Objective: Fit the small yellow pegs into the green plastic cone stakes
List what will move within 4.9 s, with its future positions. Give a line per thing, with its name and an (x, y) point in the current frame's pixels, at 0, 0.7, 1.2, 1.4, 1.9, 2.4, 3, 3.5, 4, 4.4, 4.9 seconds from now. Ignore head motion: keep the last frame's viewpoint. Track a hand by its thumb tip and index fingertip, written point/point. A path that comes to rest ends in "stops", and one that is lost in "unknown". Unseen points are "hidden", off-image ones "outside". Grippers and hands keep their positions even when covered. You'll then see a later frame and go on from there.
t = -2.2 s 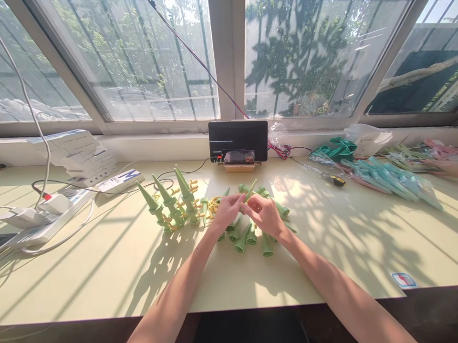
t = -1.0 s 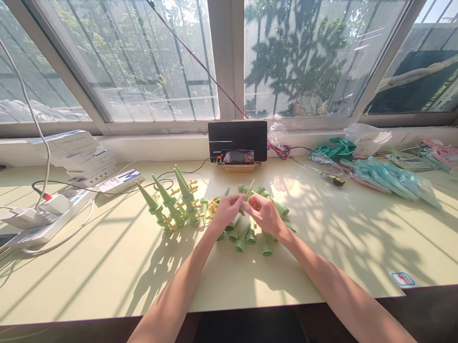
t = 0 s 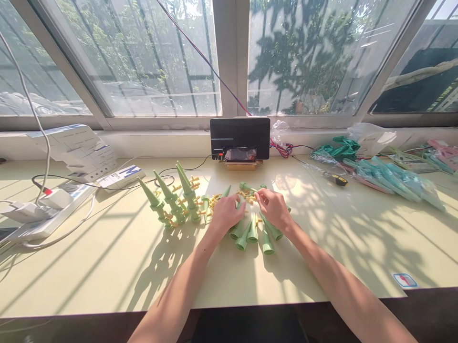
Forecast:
left hand: (245, 202)/(242, 206) (241, 188)/(233, 206) (257, 211)/(243, 220) (255, 214)/(244, 220) (252, 215)/(243, 220) (256, 205)/(243, 217) (248, 193)/(248, 203) (249, 194)/(249, 204) (244, 189)/(247, 200) (245, 201)/(242, 207) (243, 206)/(243, 203)
right hand: (256, 194)/(256, 201) (256, 195)/(256, 200) (263, 191)/(262, 190) (261, 194)/(258, 195) (260, 198)/(260, 205) (258, 193)/(257, 197) (252, 198)/(251, 201) (252, 198)/(250, 198) (257, 195)/(255, 195) stops

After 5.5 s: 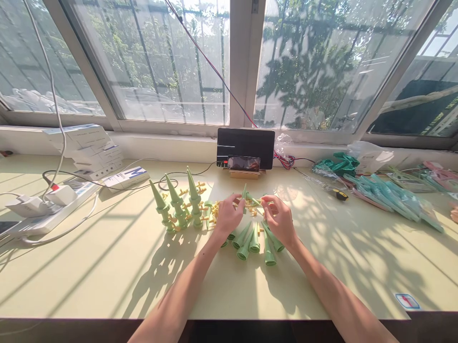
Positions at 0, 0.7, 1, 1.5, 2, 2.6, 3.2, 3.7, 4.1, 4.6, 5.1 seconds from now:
right hand: (263, 202)/(262, 202) (260, 205)/(258, 206) (260, 204)/(258, 206) (259, 205)/(259, 206) (258, 206)/(256, 206) (258, 205)/(257, 207) (258, 205)/(256, 206) (259, 204)/(258, 211) (260, 203)/(262, 216) (258, 207)/(255, 207) (257, 206)/(255, 208)

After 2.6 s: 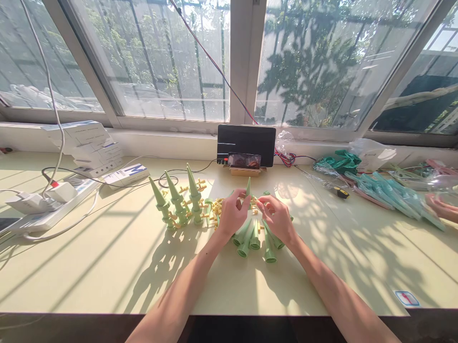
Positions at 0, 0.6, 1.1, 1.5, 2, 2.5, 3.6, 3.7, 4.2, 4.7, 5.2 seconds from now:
right hand: (258, 203)/(257, 204) (258, 203)/(257, 204) (259, 201)/(258, 209) (260, 201)/(262, 214) (258, 205)/(255, 204) (257, 204)/(255, 206) (257, 203)/(256, 208) (258, 203)/(257, 210) (256, 205)/(256, 203) (257, 203)/(257, 209) (257, 204)/(255, 203)

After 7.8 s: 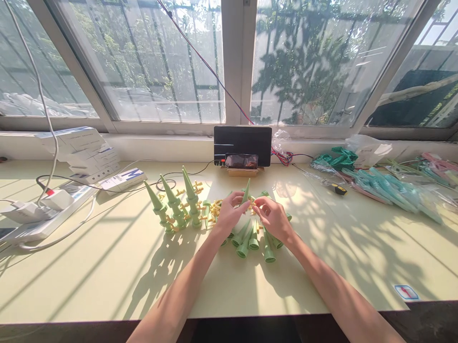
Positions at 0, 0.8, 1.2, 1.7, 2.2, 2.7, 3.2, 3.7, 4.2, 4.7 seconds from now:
right hand: (253, 206)/(254, 207) (255, 205)/(257, 214) (253, 206)/(253, 205) (254, 206)/(254, 210) (255, 206)/(256, 212) (257, 204)/(261, 216) (252, 207)/(252, 208) (255, 206)/(255, 213) (255, 206)/(257, 215) (256, 205)/(261, 217)

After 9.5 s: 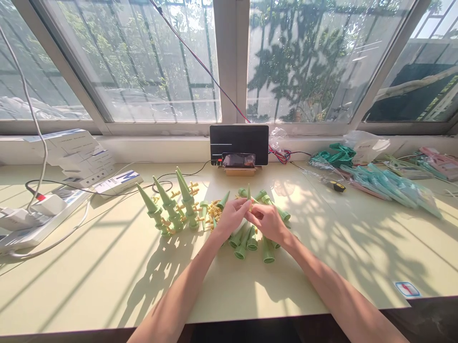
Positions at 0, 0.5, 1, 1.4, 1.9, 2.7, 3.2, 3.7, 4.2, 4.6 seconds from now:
green plastic cone stake: (249, 201) (249, 201) (248, 200) (246, 200) (237, 194) (239, 200) (222, 217) (168, 224) (173, 227) (177, 225)
small yellow peg: hidden hidden hidden (248, 208) (252, 201) stops
left hand: (253, 201)/(257, 208) (253, 201)/(250, 215) (250, 196)/(251, 209) (249, 198)/(250, 202) (240, 194)/(242, 198) (244, 199)/(243, 201) (231, 210)/(231, 211) (176, 226)/(170, 230) (183, 231)/(178, 234) (184, 230)/(180, 231)
right hand: (246, 212)/(259, 221) (246, 213)/(258, 221) (245, 212)/(257, 222) (245, 212)/(259, 223) (255, 205)/(267, 216) stops

